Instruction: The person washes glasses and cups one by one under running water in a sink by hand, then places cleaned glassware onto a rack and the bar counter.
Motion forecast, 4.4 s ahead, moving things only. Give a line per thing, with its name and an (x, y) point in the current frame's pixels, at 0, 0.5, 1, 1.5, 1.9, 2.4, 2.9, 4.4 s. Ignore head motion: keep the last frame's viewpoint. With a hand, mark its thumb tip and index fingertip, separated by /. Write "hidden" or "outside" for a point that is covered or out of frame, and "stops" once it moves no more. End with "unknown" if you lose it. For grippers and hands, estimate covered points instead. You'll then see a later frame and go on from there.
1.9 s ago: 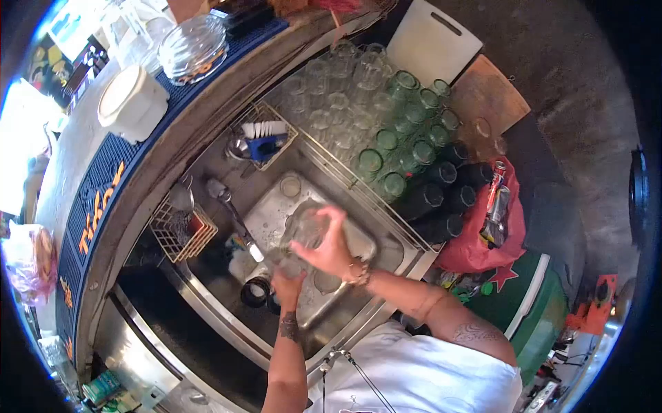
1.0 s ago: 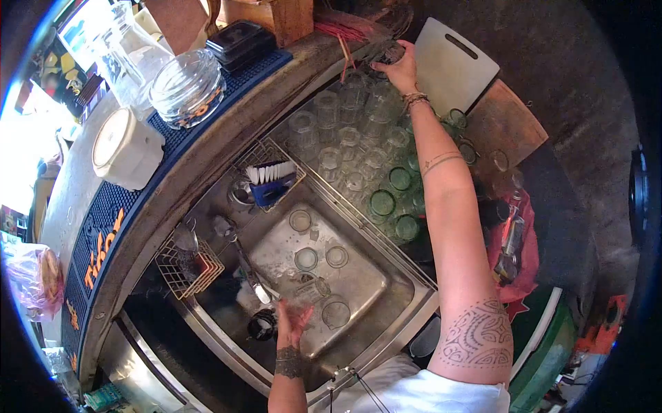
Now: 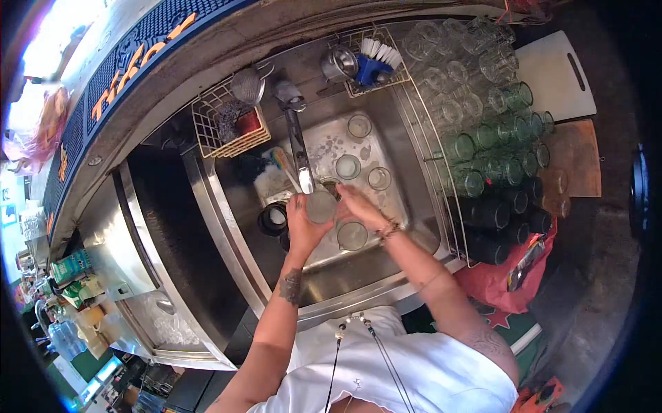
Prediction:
clear drinking glass: (321, 205) (309, 205) (308, 192) (310, 212) (319, 207) (374, 173) (481, 60) hidden
green-tinted drinking glass: (348, 166) (348, 166) (349, 168) (337, 201) (325, 231) (317, 210) (350, 203) (317, 196)
left hand: (330, 220)/(307, 193) (337, 229)/(326, 211) (355, 179)/(343, 151) (345, 229)/(332, 212) (337, 241)/(316, 220) (333, 219)/(312, 200) (323, 186)/(337, 187) (337, 223)/(328, 193)
right hand: (339, 186)/(336, 189) (316, 180)/(300, 188) (310, 172)/(297, 182) (301, 195)/(322, 170) (324, 182)/(331, 187) (355, 179)/(401, 153) (462, 61)/(499, 57) (310, 209)/(308, 203)

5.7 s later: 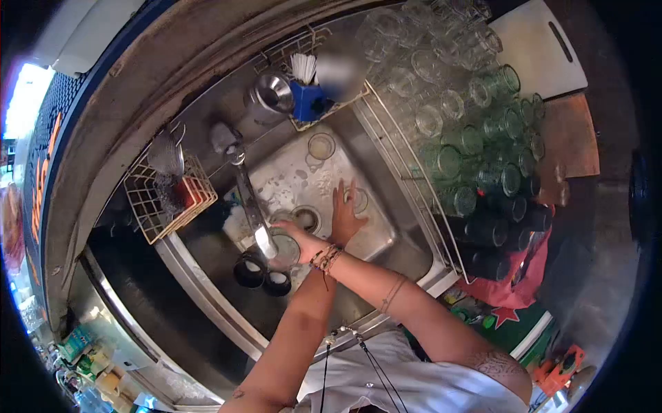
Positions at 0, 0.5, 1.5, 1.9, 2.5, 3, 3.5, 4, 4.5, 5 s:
green-tinted drinking glass: (281, 249) (273, 263) (553, 164) (517, 135) (497, 139) hidden hidden hidden hidden hidden
clear drinking glass: (356, 199) (321, 231) (307, 241) (311, 239) (293, 247) (300, 257) (287, 256) (290, 251) (290, 250) (286, 263)
left hand: (365, 217)/(354, 182) (327, 248)/(315, 230) (282, 242)/(288, 241) (278, 241)/(296, 240) (310, 258)/(279, 236) (301, 252)/(289, 237) (295, 273)/(285, 244) (305, 266)/(296, 244) (303, 272)/(290, 238) (304, 180)/(299, 140)
right hand: (273, 225)/(263, 236) (256, 246)/(260, 231) (524, 169)/(567, 148) (501, 143)/(537, 123) (478, 147)/(510, 131) (295, 283)/(297, 255) (311, 268)/(303, 266) (283, 262)/(281, 264) (290, 228)/(270, 237) (292, 240)/(279, 247)

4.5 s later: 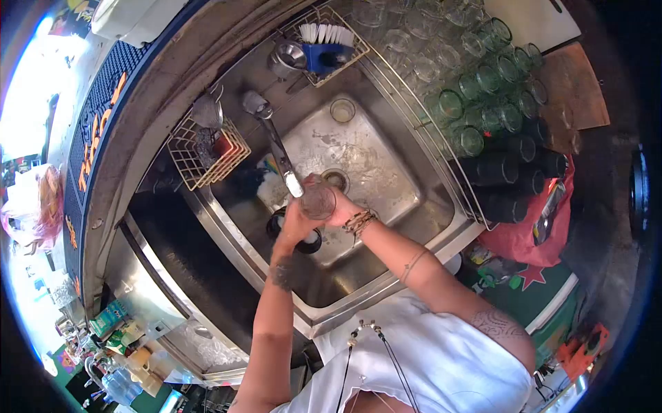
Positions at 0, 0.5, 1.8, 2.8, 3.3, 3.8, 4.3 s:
clear drinking glass: (318, 201) (315, 212) (346, 179) hidden hidden hidden hidden
clear drinking glass: (342, 109) (342, 109) (317, 197) (317, 199) (323, 207) (309, 196) (304, 204)
left hand: (329, 217)/(317, 185) (328, 138)/(320, 104) (340, 207)/(318, 185) (334, 206)/(305, 193) (336, 226)/(317, 196) (299, 232)/(263, 223) (293, 229)/(259, 218)
right hand: (317, 180)/(300, 191) (319, 190)/(307, 198) (333, 188)/(363, 153) (448, 59)/(468, 30) (326, 182)/(312, 190) (309, 175)/(297, 185) (303, 181)/(294, 189)

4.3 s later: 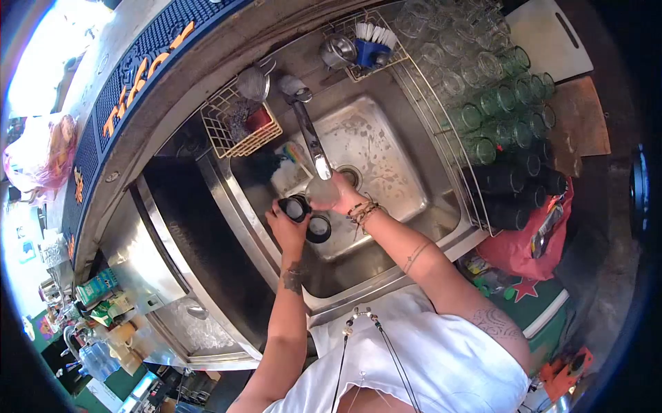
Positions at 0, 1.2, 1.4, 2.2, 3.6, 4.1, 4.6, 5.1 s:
clear drinking glass: (323, 192) (457, 63) (450, 44) hidden hidden hidden hidden hidden
black cup: (294, 210) (348, 173) (348, 179) (335, 198) (333, 204) stops
left hand: (309, 215)/(278, 199) (340, 165)/(346, 167) (351, 179)/(342, 170) (337, 201)/(329, 187) (348, 214)/(320, 197) stops
right hand: (326, 169)/(316, 176) (425, 67)/(468, 52) (426, 51)/(465, 37) (514, 289)/(390, 271) (472, 373)/(447, 358) (501, 326)/(493, 340) (459, 383)/(402, 385) (445, 370)/(407, 369)

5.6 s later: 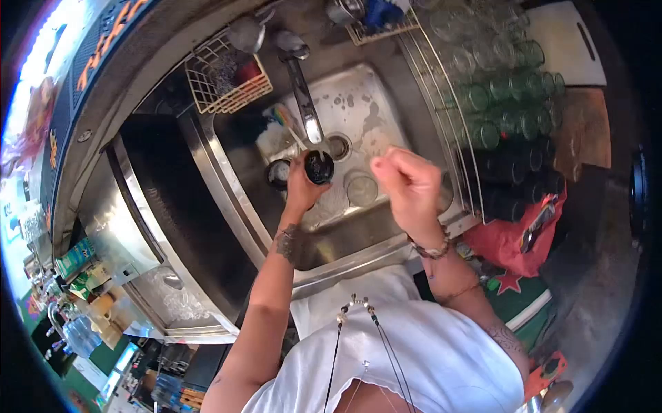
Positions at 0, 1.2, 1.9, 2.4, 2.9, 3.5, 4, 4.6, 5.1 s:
black cup: (319, 166) (325, 151) (319, 143) (318, 163) (332, 157) (325, 155) (330, 150) (324, 149) (316, 158)
left hand: (329, 183)/(309, 151) (330, 173)/(327, 144) (315, 147)/(307, 136) (313, 162)/(294, 142) (336, 132)/(333, 125) (335, 146)/(329, 148) (338, 149)/(322, 135) (300, 181)/(272, 155) (300, 182)/(275, 154)
right hand: (373, 172)/(381, 183) (322, 168)/(318, 164) (326, 138)/(327, 135) (327, 142)/(311, 145) (344, 126)/(335, 130) (315, 178)/(325, 140) (329, 162)/(333, 139) (334, 131)/(318, 133) (319, 133)/(309, 140)

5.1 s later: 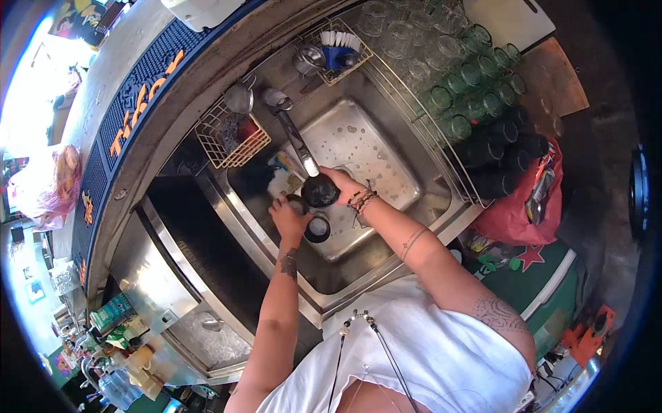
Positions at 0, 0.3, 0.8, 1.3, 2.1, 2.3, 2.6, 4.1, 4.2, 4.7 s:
black cup: (320, 190) (325, 176) (316, 183) (467, 150) hidden hidden hidden hidden hidden hidden
black cup: (295, 206) (310, 199) (304, 211) (342, 180) (339, 182) (326, 180) (323, 188) (325, 167) (327, 165) (322, 190)
left hand: (311, 214)/(285, 194) (321, 212)/(300, 186) (332, 218)/(320, 203) (336, 169)/(340, 171) (352, 198)/(340, 168) (341, 193)/(331, 174) (333, 205)/(328, 177) (325, 167)/(317, 164) (327, 177)/(316, 164) (322, 180)/(309, 169)
right hand: (317, 169)/(310, 176) (313, 174)/(326, 162) (314, 173)/(322, 173) (454, 150)/(489, 140) (351, 205)/(356, 173) (327, 209)/(330, 181) (342, 197)/(335, 190) (321, 158)/(318, 177) (321, 160)/(325, 176) (321, 204)/(322, 197)

